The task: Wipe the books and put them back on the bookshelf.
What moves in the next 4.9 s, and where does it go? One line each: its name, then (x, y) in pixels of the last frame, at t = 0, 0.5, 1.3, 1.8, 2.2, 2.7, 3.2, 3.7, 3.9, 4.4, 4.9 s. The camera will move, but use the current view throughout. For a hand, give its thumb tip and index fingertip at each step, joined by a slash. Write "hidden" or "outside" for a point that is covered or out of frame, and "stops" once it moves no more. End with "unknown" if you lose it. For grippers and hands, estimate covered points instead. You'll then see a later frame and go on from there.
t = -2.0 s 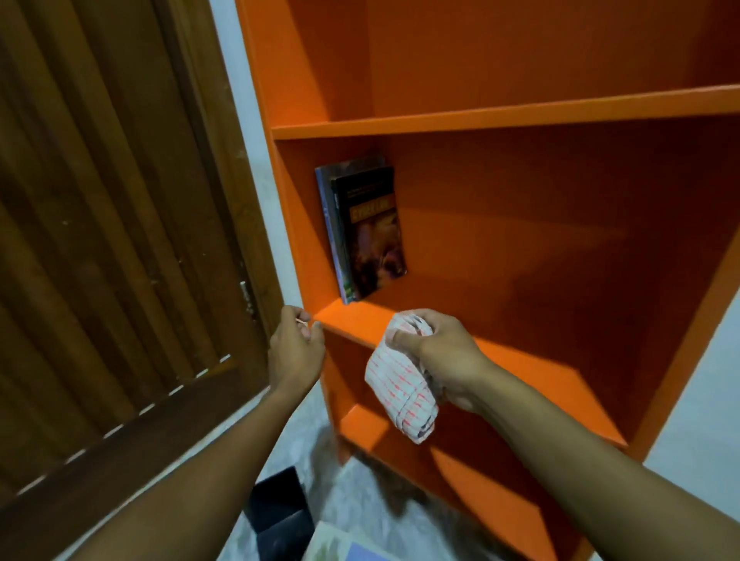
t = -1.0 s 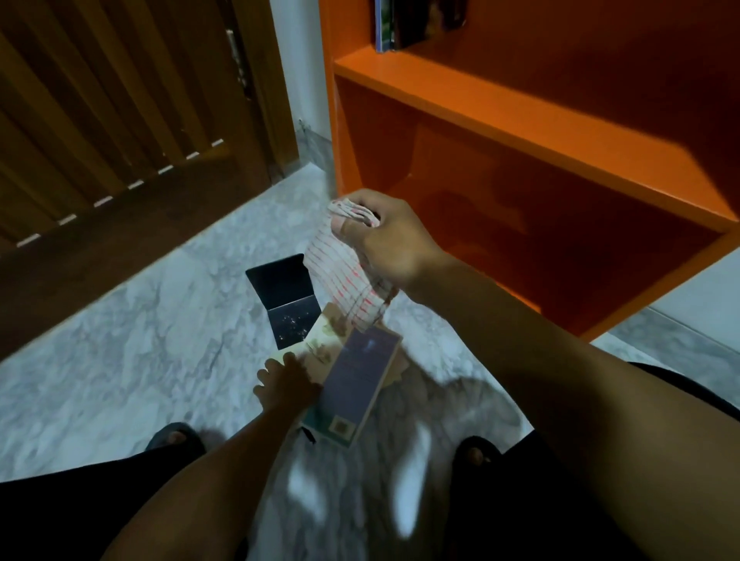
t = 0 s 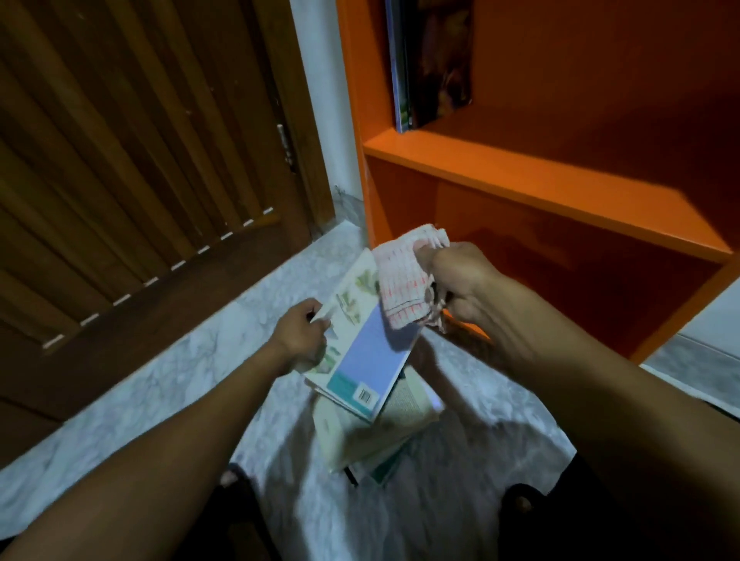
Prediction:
white cloth with red stripes: (407, 278) (424, 266) (425, 260) (416, 199) (332, 302) (415, 213) (317, 272) (349, 357) (372, 332) (387, 265) (334, 285)
lavender 'kolam hias' book: (363, 338) (340, 236) (324, 249) (337, 251) (284, 228) (333, 294) (305, 231) (268, 222) (288, 223) (313, 275) (273, 241)
left hand: (325, 322)/(323, 326) (282, 235)/(294, 228) (276, 228)/(286, 226) (291, 225)/(307, 220) (233, 223)/(249, 220) (320, 262)/(339, 260) (278, 233)/(298, 218) (225, 220)/(239, 207) (241, 227)/(256, 217) (297, 240)/(272, 207) (295, 252)/(291, 230)
right hand: (417, 247)/(409, 258) (414, 238)/(401, 249) (420, 227)/(399, 242) (392, 227)/(392, 193) (334, 303)/(354, 317) (423, 198)/(407, 191) (317, 300)/(307, 277) (339, 302)/(333, 307) (386, 277)/(366, 300) (359, 269)/(366, 259) (339, 302)/(328, 276)

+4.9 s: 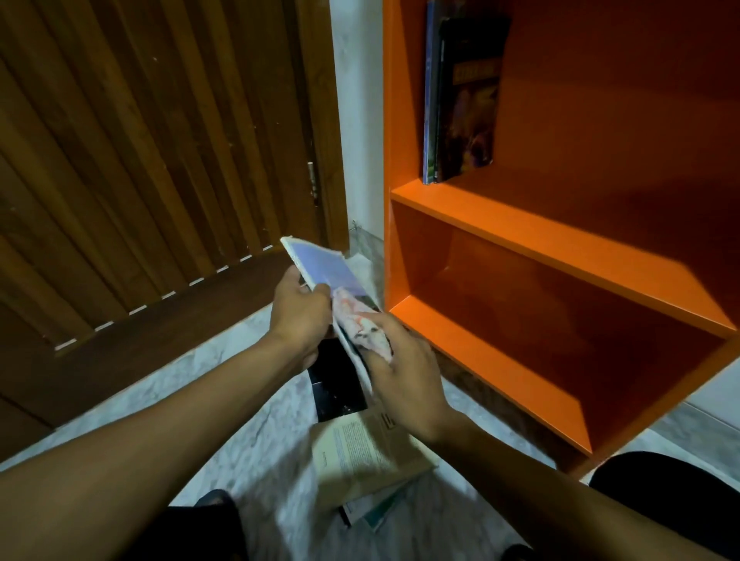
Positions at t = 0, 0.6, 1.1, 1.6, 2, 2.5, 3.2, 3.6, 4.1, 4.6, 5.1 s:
white cloth with red stripes: (360, 323) (463, 233) (343, 341) (391, 312) (393, 272) (320, 361) (398, 372) (436, 315) (507, 173) (541, 166) (542, 181)
lavender 'kolam hias' book: (328, 283) (365, 335) (318, 292) (308, 330) (366, 363) (323, 279) (349, 292) (370, 257) (449, 113) (478, 92) (487, 88)
left hand: (324, 287)/(322, 266) (316, 271)/(336, 260) (269, 254)/(282, 238) (284, 276)/(303, 261) (357, 299)/(377, 278) (266, 258)/(278, 237) (294, 251)/(314, 230) (312, 268)/(322, 257) (390, 144)/(383, 153) (434, 129)/(439, 125) (440, 116)/(431, 109)
right hand: (363, 339)/(356, 314) (463, 240)/(456, 235) (359, 368)/(341, 342) (399, 293)/(395, 314) (381, 288)/(379, 265) (334, 372)/(318, 361) (387, 317)/(391, 314) (437, 250)/(428, 249) (533, 101)/(536, 88) (571, 99)/(561, 108) (555, 125)/(560, 116)

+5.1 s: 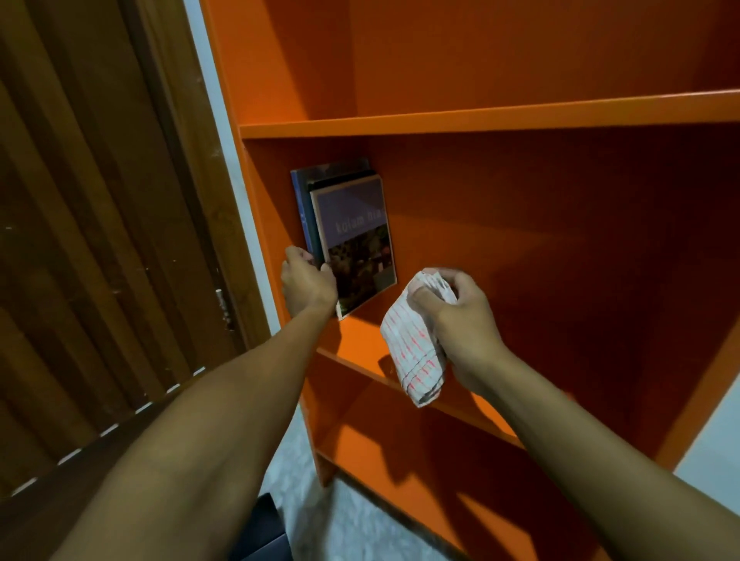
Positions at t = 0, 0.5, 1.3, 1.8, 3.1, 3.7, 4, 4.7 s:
white cloth with red stripes: (414, 340) (337, 506) (326, 557) (324, 547) (335, 528) (324, 524) (324, 528) (305, 449)
lavender 'kolam hias' book: (355, 244) (340, 261) stops
left hand: (321, 263)/(311, 258) (248, 485)/(244, 476) outside outside (184, 535)/(205, 504) (168, 511)/(196, 496) (162, 494)/(188, 493) (192, 494)/(207, 494)
right hand: (414, 288)/(418, 277) (314, 457)/(325, 439) (293, 514)/(303, 497) (303, 510)/(312, 498) (314, 481)/(288, 481) (292, 486)/(269, 479) (307, 470)/(272, 476) (281, 476)/(274, 438)

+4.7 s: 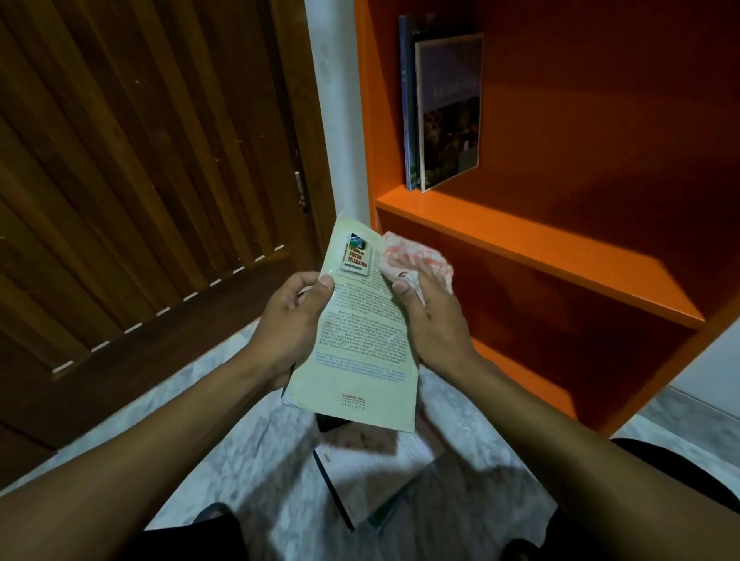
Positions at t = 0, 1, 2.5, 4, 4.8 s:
white cloth with red stripes: (415, 261) (418, 300) (379, 375) (457, 274) (361, 334)
pale green 'Kompilasi Hukum Telematika' book: (356, 327) (327, 326) (309, 276) (362, 321) (307, 298)
left hand: (330, 281)/(336, 287) (302, 290)/(303, 295) (258, 254)/(279, 245) (319, 273)/(289, 226) (253, 260)/(240, 238)
right hand: (395, 279)/(390, 250) (434, 270)/(411, 281) (392, 321)/(376, 335) (478, 249)/(453, 249) (375, 339)/(359, 341)

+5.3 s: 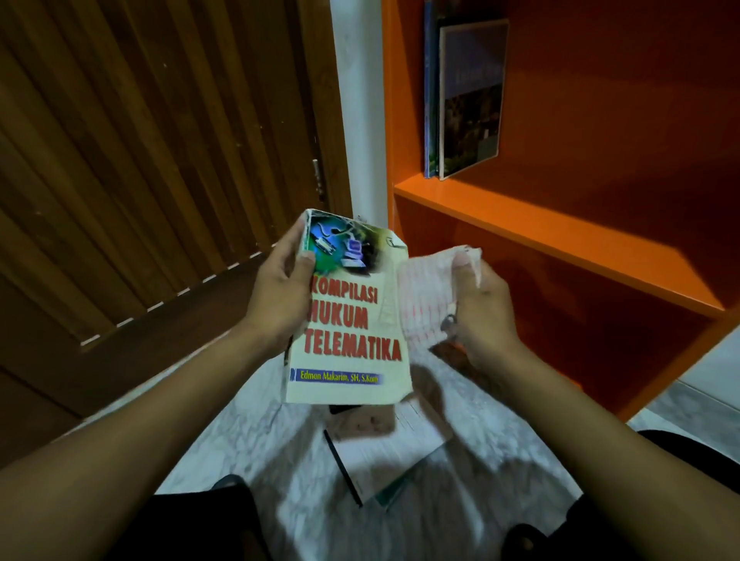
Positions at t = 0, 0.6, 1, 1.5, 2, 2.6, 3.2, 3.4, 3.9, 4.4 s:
white cloth with red stripes: (432, 296) (383, 293) (343, 356) (404, 368) (422, 321) (512, 171) (530, 193) (539, 198) (487, 264) (410, 354)
pale green 'Kompilasi Hukum Telematika' book: (349, 310) (376, 324) (323, 285) (339, 282) (376, 244) (453, 113) (479, 100) (484, 102) (486, 118) (486, 118)
left hand: (311, 251)/(304, 214) (349, 273)/(337, 244) (275, 248)/(256, 226) (295, 227)/(291, 190) (335, 247)/(340, 214) (417, 137)/(410, 135) (454, 139)/(441, 128) (450, 141)/(429, 130) (427, 179)/(419, 172) (355, 398)/(347, 391)
right hand: (460, 249)/(437, 273) (376, 300)/(370, 285) (353, 341)/(340, 338) (376, 309)/(388, 286) (408, 268)/(410, 253) (511, 87)/(518, 119) (530, 119)/(540, 127) (537, 130)/(546, 137) (481, 216)/(480, 218) (396, 326)/(404, 318)

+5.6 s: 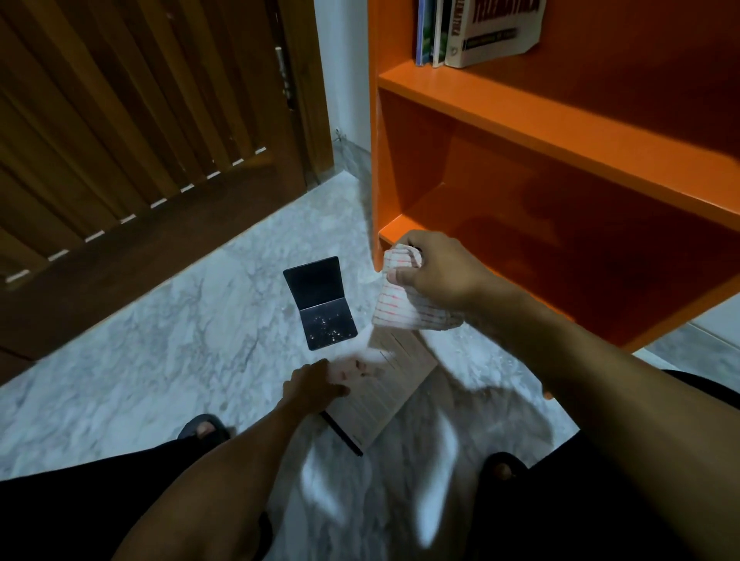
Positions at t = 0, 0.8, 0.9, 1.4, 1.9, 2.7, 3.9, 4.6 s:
white cloth with red stripes: (407, 298) (426, 296) (432, 279) hidden hidden (426, 126) (430, 160) (330, 242)
white book with dark edge: (377, 386) (357, 251) (363, 238) (401, 218) (373, 243) (345, 235) (312, 238) (324, 188)
left hand: (349, 386)/(329, 374) (295, 248)/(308, 251) (296, 239)/(312, 240) (331, 213)/(335, 216) (324, 190)/(335, 201) (288, 165)/(304, 196) (258, 173)/(264, 209) (262, 150)/(278, 168)
right hand: (391, 271)/(395, 264) (450, 266)/(446, 271) (452, 264)/(441, 261) (485, 174)/(434, 185) (459, 165)/(405, 171) (411, 140)/(412, 110) (449, 134)/(430, 121) (309, 267)/(292, 249)

